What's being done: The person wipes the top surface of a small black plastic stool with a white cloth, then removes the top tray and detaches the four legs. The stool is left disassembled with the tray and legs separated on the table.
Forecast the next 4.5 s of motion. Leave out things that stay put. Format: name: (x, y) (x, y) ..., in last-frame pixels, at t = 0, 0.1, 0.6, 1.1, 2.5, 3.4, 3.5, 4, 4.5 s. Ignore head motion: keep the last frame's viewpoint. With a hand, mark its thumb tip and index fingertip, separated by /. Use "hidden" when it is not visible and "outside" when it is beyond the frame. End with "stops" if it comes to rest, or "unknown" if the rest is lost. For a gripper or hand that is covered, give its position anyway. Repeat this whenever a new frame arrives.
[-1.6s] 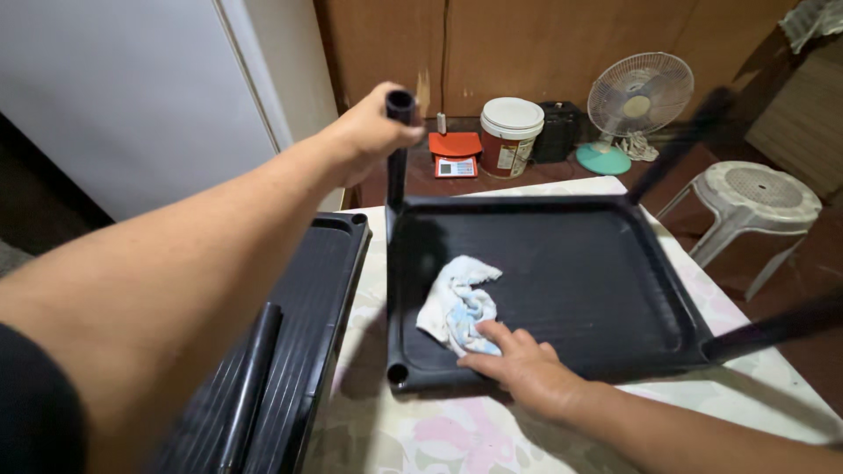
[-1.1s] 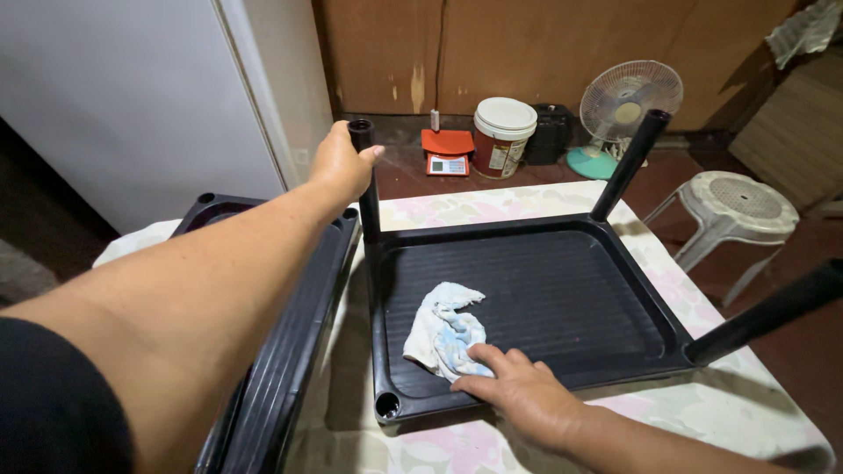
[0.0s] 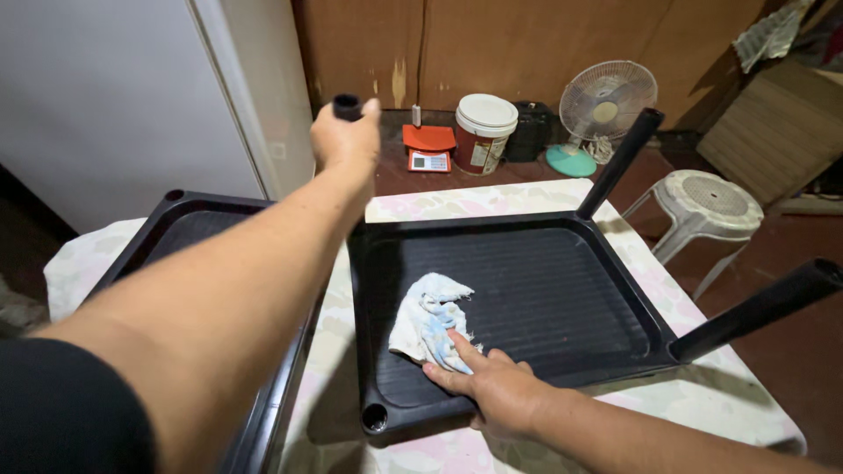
black plastic tube leg: (350, 165) (368, 136) (179, 225) (163, 353) (196, 354) stops
black plastic tube leg: (756, 311) (756, 311) (756, 311) (756, 311) (748, 327) (751, 325) (745, 326) (730, 322) (745, 321)
left hand: (387, 101)/(372, 106) (413, 78)/(391, 83) (260, 172)/(234, 162) (331, 313)/(317, 269) (501, 419)/(521, 367) (503, 411)/(529, 359) stops
right hand: (482, 427)/(422, 374) (480, 422)/(421, 372) (469, 429)/(429, 368) (474, 301)/(468, 292) (705, 272)/(732, 276) (714, 286)/(737, 276) (711, 285)/(734, 276) (688, 290)/(717, 279) (701, 282)/(727, 271)

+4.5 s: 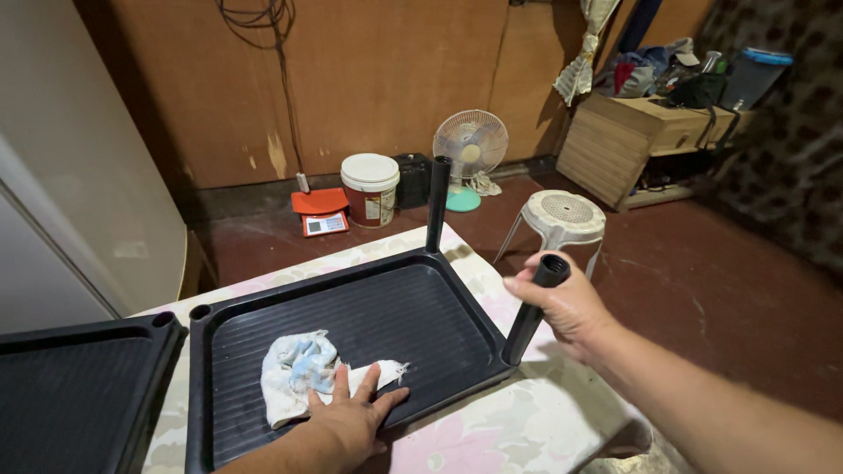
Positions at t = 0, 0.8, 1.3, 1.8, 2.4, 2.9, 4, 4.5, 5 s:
black plastic tube leg: (532, 311) (537, 281) (382, 306) (53, 445) outside outside stops
black plastic tube leg: (437, 204) (437, 204) (437, 204) (437, 204) (437, 204) (437, 204) (434, 193) stops
left hand: (382, 452)/(406, 392) (384, 449)/(409, 387) (396, 347)/(381, 304) (98, 468)/(75, 434) outside outside/(257, 404) outside/(324, 403) stops
right hand: (510, 284)/(527, 271) (535, 228)/(553, 224) (374, 278)/(379, 267) (156, 357)/(159, 337) (27, 446)/(44, 420) (361, 266)/(360, 255) (414, 165)/(438, 153) (415, 160)/(429, 153) (416, 151)/(426, 140)

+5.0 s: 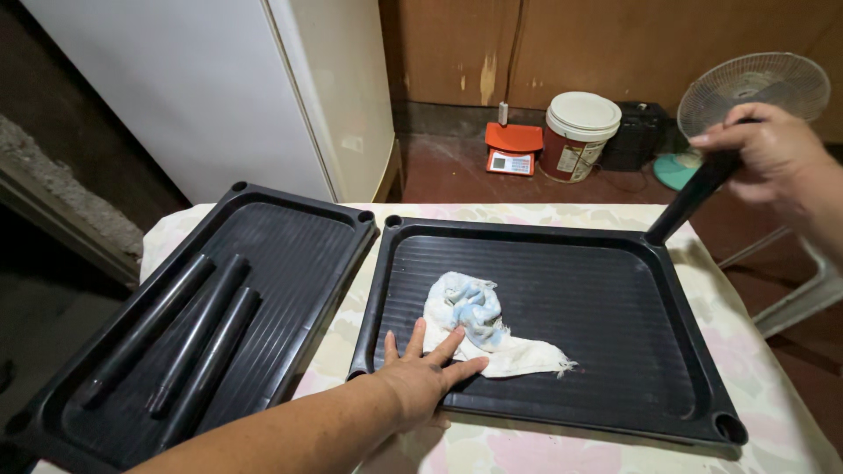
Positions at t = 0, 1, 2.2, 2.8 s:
black plastic tube leg: (702, 183) (698, 167) (337, 275) (310, 329)
left hand: (442, 433)/(486, 366) (442, 429)/(485, 362) (338, 325)/(320, 298) (325, 342)/(313, 307)
right hand: (701, 131)/(727, 120) (670, 154)/(685, 151) (450, 309)/(454, 304) (495, 420)/(486, 390)

